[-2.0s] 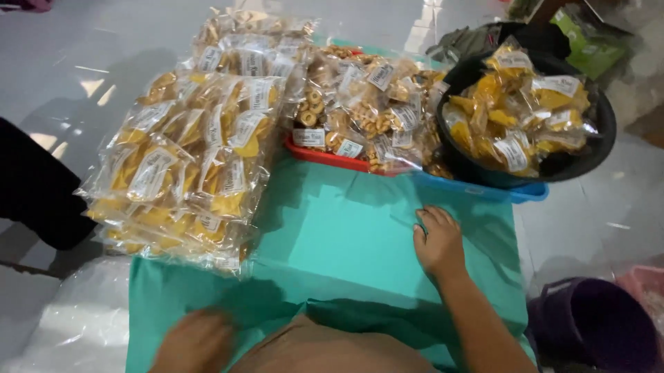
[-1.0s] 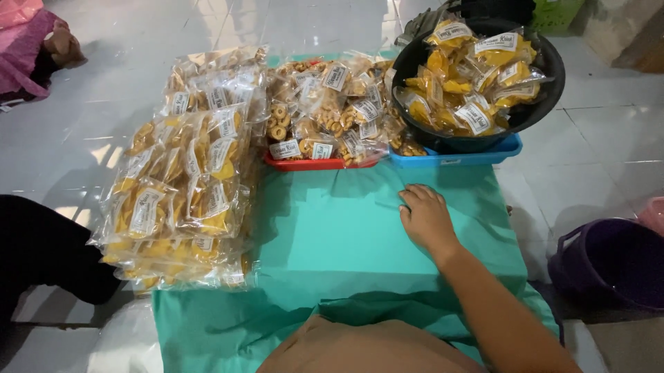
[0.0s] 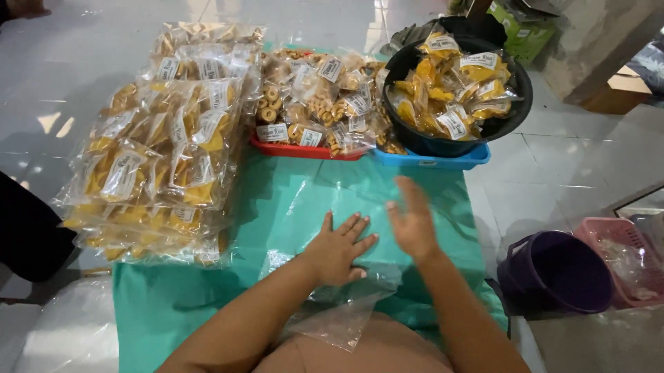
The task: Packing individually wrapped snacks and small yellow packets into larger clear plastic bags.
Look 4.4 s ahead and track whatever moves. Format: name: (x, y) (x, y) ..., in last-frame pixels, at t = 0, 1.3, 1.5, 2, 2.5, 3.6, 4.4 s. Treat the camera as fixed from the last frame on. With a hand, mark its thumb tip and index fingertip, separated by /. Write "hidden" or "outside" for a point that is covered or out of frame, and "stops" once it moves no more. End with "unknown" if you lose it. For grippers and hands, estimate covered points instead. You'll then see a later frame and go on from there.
black plastic basin: (458, 91) (458, 91) (458, 91) (458, 91) (458, 91) (463, 76) (468, 60)
large clear plastic bag: (332, 264) (354, 241) (353, 239) (359, 229) (390, 223) (361, 229) (356, 234)
heap of yellow snack packets: (451, 88) (451, 88) (451, 88) (451, 88) (451, 88) (454, 78) (421, 81)
left hand: (363, 272)/(373, 236) (320, 236)/(323, 212) (321, 237)/(321, 212) (321, 238)/(324, 216) (301, 213)/(269, 188) (287, 202)/(287, 203) (285, 203)/(285, 205)
right hand: (389, 207)/(397, 181) (422, 213)/(428, 206) (425, 209)/(427, 205) (440, 203)/(444, 180) (503, 194)/(522, 164) (500, 121)/(507, 120) (480, 111)/(521, 91)

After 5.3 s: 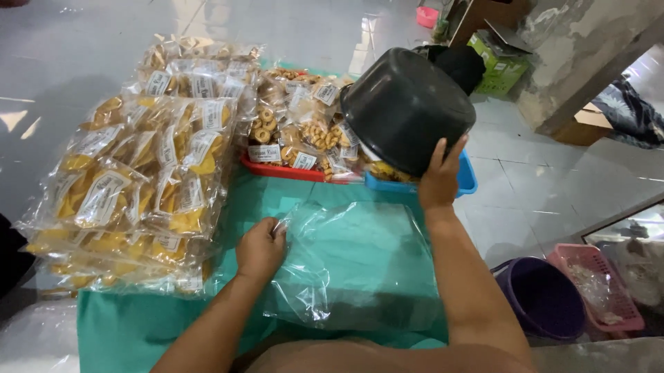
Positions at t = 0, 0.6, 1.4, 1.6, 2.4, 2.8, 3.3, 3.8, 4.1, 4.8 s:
black plastic basin: (408, 112) (448, 101) (502, 86) (498, 94) (555, 99) (523, 97) (573, 125) (596, 277) (579, 287) (568, 286)
left hand: (282, 231)/(280, 236) (282, 233)/(279, 236) (280, 233)/(278, 238) (281, 233)/(277, 236) (283, 231)/(278, 229) (283, 230)/(278, 230) (279, 234)/(272, 227) (274, 232)/(271, 230) (277, 232)/(271, 226) (282, 235)/(279, 235)
right hand: (435, 167)/(445, 137) (453, 167)/(494, 136) (487, 156)/(536, 141) (486, 163)/(534, 144) (521, 158)/(562, 158) (503, 168)/(552, 152) (539, 172)/(576, 175) (551, 284)/(544, 280) (562, 297)/(549, 288) (431, 230)/(419, 223)

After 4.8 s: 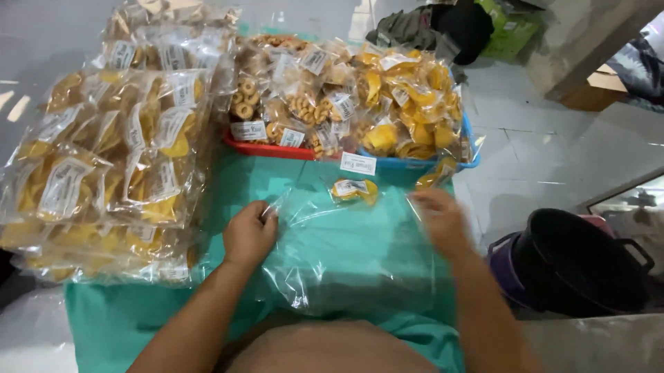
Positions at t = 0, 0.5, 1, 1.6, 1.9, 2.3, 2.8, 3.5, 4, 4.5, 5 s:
large clear plastic bag: (348, 249) (339, 245) (339, 244) (336, 247) (338, 248) (340, 248) (343, 246) (320, 217) (318, 216) (314, 222) (314, 222)
small yellow snack packet: (354, 191) (347, 182) (353, 92) stops
white paper label: (358, 164) (358, 164) (358, 164) (337, 195) (347, 187) (378, 167) (395, 211) (375, 203) (359, 199) (359, 199) (354, 198)
left hand: (273, 216)/(270, 216) (269, 215)/(268, 213) (268, 214)/(265, 217) (270, 215)/(267, 217) (268, 217)/(267, 218) (268, 216)/(267, 220) (269, 214)/(268, 213) (277, 210)/(282, 188) (287, 240)/(278, 211) stops
right hand: (430, 203)/(417, 196) (354, 185)/(345, 183) (367, 126)/(366, 107) (348, 204)/(338, 189) (358, 192)/(353, 181) (394, 175)/(390, 155) (407, 218)/(405, 193) (370, 220)/(363, 203) (372, 190)/(377, 176) (406, 131)/(403, 127) (370, 207)/(367, 203)

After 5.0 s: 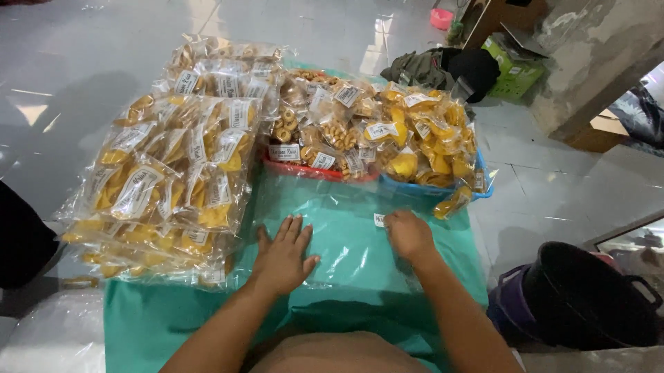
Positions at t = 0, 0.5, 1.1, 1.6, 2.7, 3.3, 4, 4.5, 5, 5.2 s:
small yellow snack packet: (452, 202) (452, 202) (452, 202) (452, 202) (451, 202) (375, 234) (365, 254) (369, 258) (367, 262) (363, 268)
white paper label: (381, 220) hidden hidden (279, 178) stops
left hand: (317, 255)/(309, 228) (319, 263)/(309, 235) (320, 263)/(311, 234) (325, 268)/(316, 237) (321, 271)/(318, 240) (361, 240)/(356, 227) (351, 239)/(359, 253) (359, 248)/(354, 236) (366, 267)/(360, 243) (362, 259)/(354, 238)
right hand: (392, 230)/(389, 226) (328, 172)/(322, 171) (291, 162)/(285, 162) (285, 214)/(279, 198) (443, 203)/(483, 196) (363, 253)/(407, 217) (377, 252)/(377, 237) (384, 253)/(379, 249) (380, 258)/(377, 240) (372, 269)/(385, 227)

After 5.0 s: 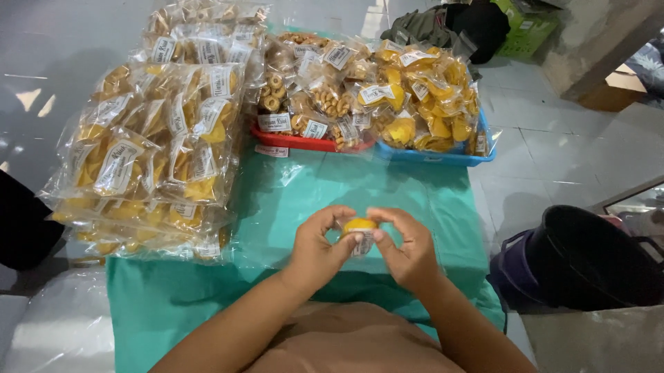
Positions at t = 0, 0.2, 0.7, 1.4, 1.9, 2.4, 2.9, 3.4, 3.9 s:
large clear plastic bag: (337, 212) (337, 212) (337, 212) (337, 212) (337, 212) (337, 212) (337, 212) (337, 212) (323, 223)
small yellow snack packet: (359, 234) (355, 241) (361, 229) (366, 232) (355, 223) (375, 211) (434, 226) (430, 229) (386, 251)
left hand: (359, 240)/(353, 215) (354, 232)/(346, 210) (367, 243)/(361, 219) (367, 246)/(362, 225) (362, 228)/(355, 227) (359, 231)/(352, 218) (365, 272)/(362, 243) (364, 270)/(360, 243) (374, 227)/(370, 221)
right hand: (372, 229)/(369, 212) (365, 241)/(377, 197) (375, 232)/(388, 199) (375, 236)/(388, 196) (363, 236)/(362, 216) (385, 219)/(385, 206) (438, 224)/(437, 217) (432, 230)/(423, 218) (389, 259)/(376, 240)

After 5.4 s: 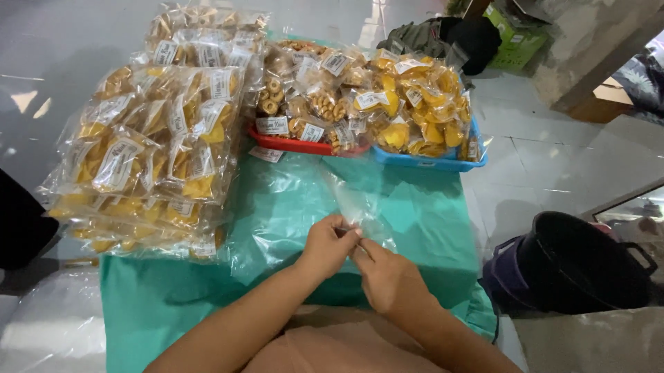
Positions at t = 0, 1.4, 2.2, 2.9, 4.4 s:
large clear plastic bag: (311, 223) (305, 234) (311, 233) (343, 235) (408, 209)
small yellow snack packet: hidden (379, 245) (377, 295) (465, 303) (508, 250)
left hand: (357, 235)/(356, 233) (363, 246)/(364, 227) (364, 231)/(363, 234) (395, 272)/(408, 264) (341, 257)/(343, 248)
right hand: (367, 274)/(351, 246) (392, 258)/(392, 224) (391, 301)/(356, 256) (482, 306)/(465, 256) (522, 261)/(525, 218)

